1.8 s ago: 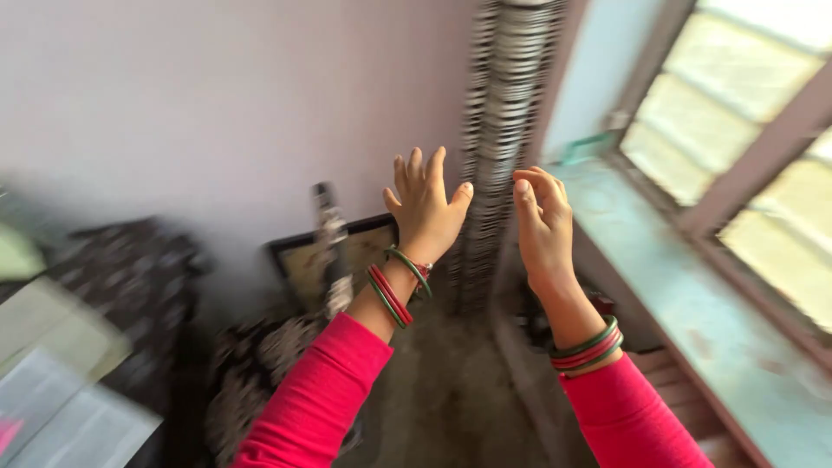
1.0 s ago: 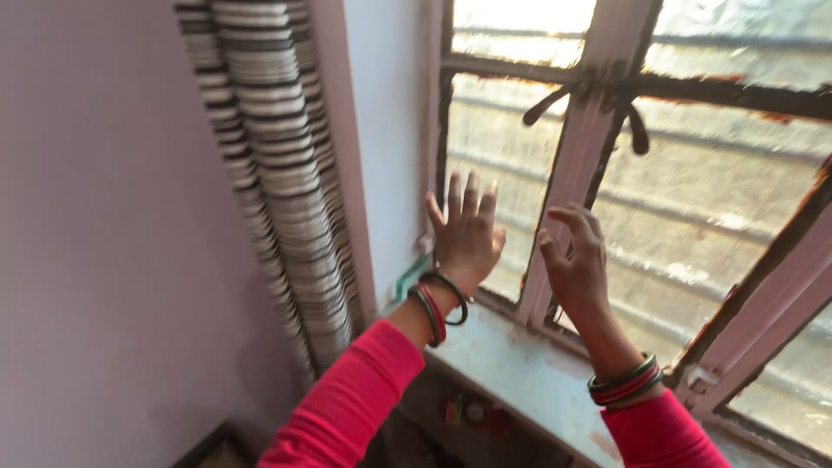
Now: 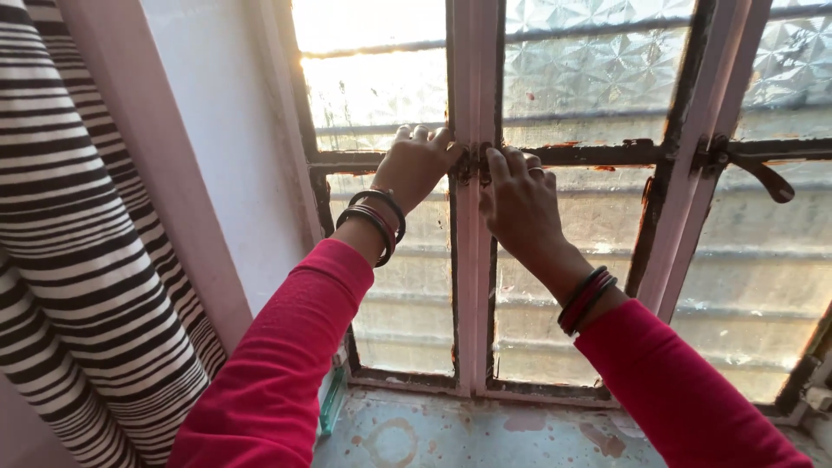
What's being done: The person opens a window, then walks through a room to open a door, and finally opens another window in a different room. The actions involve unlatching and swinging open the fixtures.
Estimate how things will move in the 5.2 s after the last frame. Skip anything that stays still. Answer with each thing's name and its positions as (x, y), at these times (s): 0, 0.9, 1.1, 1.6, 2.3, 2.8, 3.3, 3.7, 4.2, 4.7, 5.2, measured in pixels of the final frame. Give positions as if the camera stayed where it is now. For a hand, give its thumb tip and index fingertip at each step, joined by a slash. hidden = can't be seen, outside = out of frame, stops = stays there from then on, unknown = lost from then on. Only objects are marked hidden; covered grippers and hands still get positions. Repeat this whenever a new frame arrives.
pink-framed frosted window sash: (387, 175) (294, 243) (283, 246) (292, 242) stops
frosted window sash with dark lever handle: (585, 169) (613, 214) (613, 214) (638, 214) (663, 217) (710, 237) outside outside outside outside outside
frosted window sash with dark lever handle: (770, 195) (770, 195) (770, 195) (770, 195) (770, 195) (770, 195) (770, 195) (770, 195) (770, 195) outside outside
left hand: (446, 148)/(468, 129) (315, 280)/(294, 219) (247, 292)/(250, 241) (431, 279)/(424, 238) (553, 275)/(572, 204) (602, 251)/(580, 174) (734, 301)/(758, 259) outside outside outside outside
right hand: (484, 197)/(495, 151) (432, 287)/(434, 251) (462, 272)/(471, 235) (542, 232)/(548, 196) (566, 198)/(564, 185) (592, 199)/(584, 180) (772, 268)/(778, 267) outside outside outside outside

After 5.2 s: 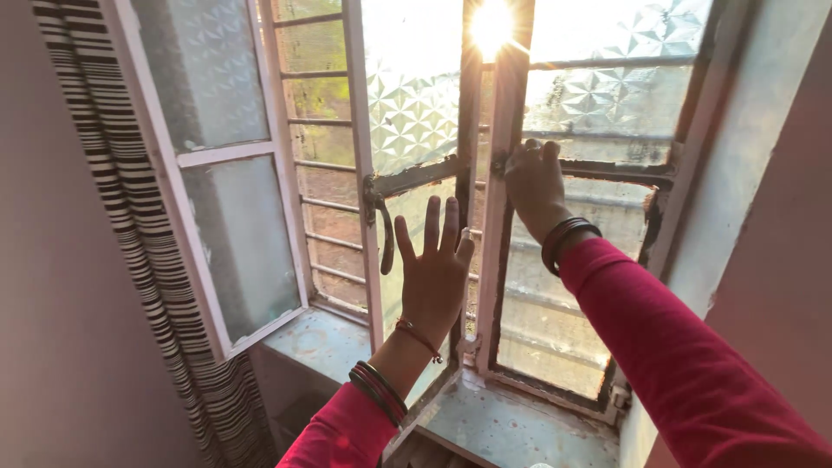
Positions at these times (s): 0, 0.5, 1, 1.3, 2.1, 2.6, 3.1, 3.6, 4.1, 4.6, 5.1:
frosted window sash with dark lever handle: (588, 175) (584, 176) (591, 193) (643, 223) (752, 275) hidden hidden hidden hidden hidden hidden
left hand: (454, 255)/(466, 235) (451, 243)/(459, 234) (520, 272)/(479, 218) (590, 345)/(559, 274) outside/(744, 374) unknown
right hand: (523, 176)/(522, 166) (521, 163)/(517, 155) (532, 177)/(535, 177) (623, 213)/(613, 213) outside unknown

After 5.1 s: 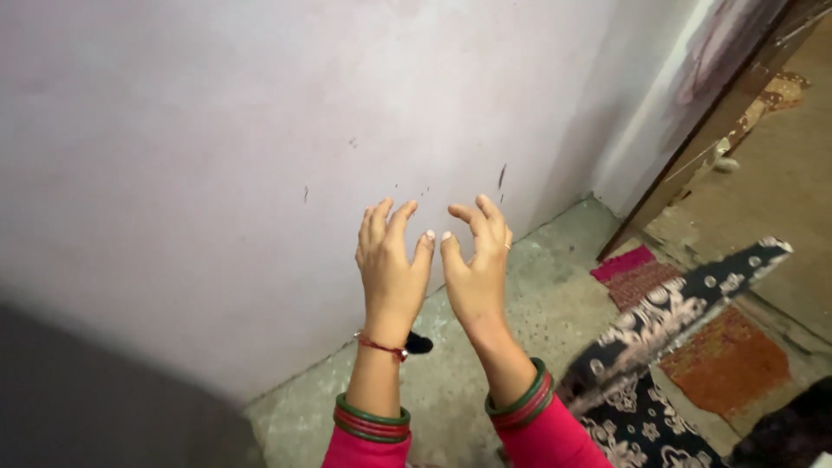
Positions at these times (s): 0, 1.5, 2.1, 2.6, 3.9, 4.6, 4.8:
left hand: (428, 236)/(411, 205) (819, 115)/(831, 90) outside outside outside outside outside
right hand: (449, 237)/(454, 211) (819, 129)/outside outside outside outside outside outside

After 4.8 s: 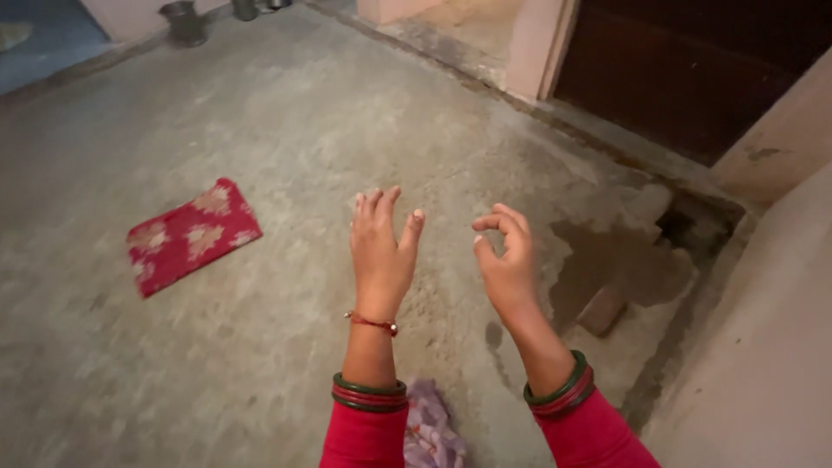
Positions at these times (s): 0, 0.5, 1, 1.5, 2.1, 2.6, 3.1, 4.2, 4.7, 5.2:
dark brown door leaf with handle: (618, 52) (618, 52) (618, 52) (618, 52) (618, 52) outside outside outside outside outside
dark brown door leaf with sliding bolt: (722, 72) (722, 72) (722, 72) (722, 72) (722, 72) (722, 72) outside outside outside outside
left hand: (418, 214)/(393, 191) (508, 80)/(499, 55) (573, 5)/outside outside outside outside outside outside outside outside
right hand: (481, 241)/(479, 228) (533, 104)/(537, 94) (611, 18)/(615, 10) outside outside outside outside outside outside outside

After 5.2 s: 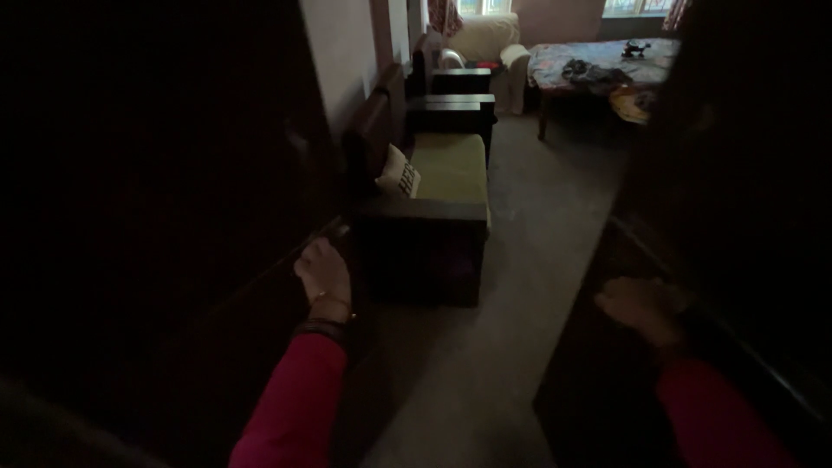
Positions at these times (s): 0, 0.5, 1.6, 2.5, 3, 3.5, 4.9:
dark brown door leaf with handle: (195, 247) (166, 218) hidden hidden hidden hidden hidden
dark brown door leaf with sliding bolt: (715, 273) (729, 349) hidden hidden hidden hidden hidden
left hand: (327, 258)/(319, 245) (270, 230)/(273, 232) (591, 154)/(586, 124) outside outside outside (666, 68)/(658, 55)
right hand: (590, 294)/(605, 309) (672, 300)/(677, 311) (665, 182)/(682, 174) outside unknown

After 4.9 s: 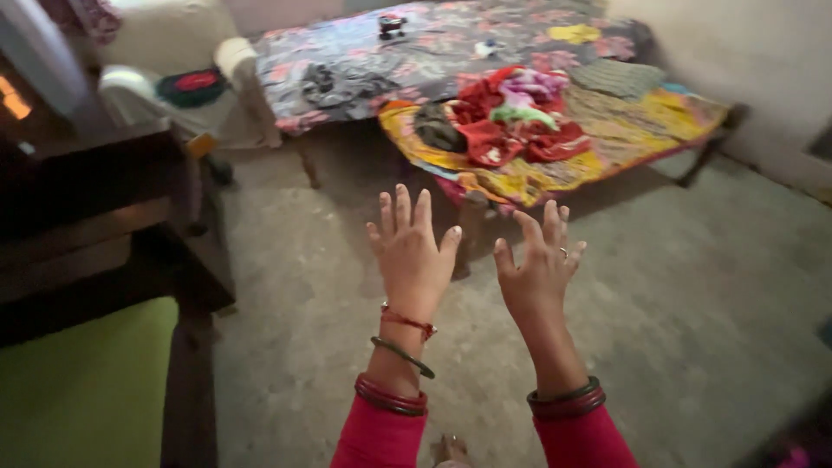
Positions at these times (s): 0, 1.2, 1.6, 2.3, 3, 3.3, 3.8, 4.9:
left hand: (455, 230)/(421, 190) (216, 64)/(194, 53) (202, 41)/(183, 32) (193, 23)/(179, 17) (166, 3)/outside outside outside outside
right hand: (499, 243)/(519, 214) (243, 73)/(245, 58) (223, 45)/(224, 34) (211, 27)/(211, 19) (181, 6)/(182, 1) outside outside outside

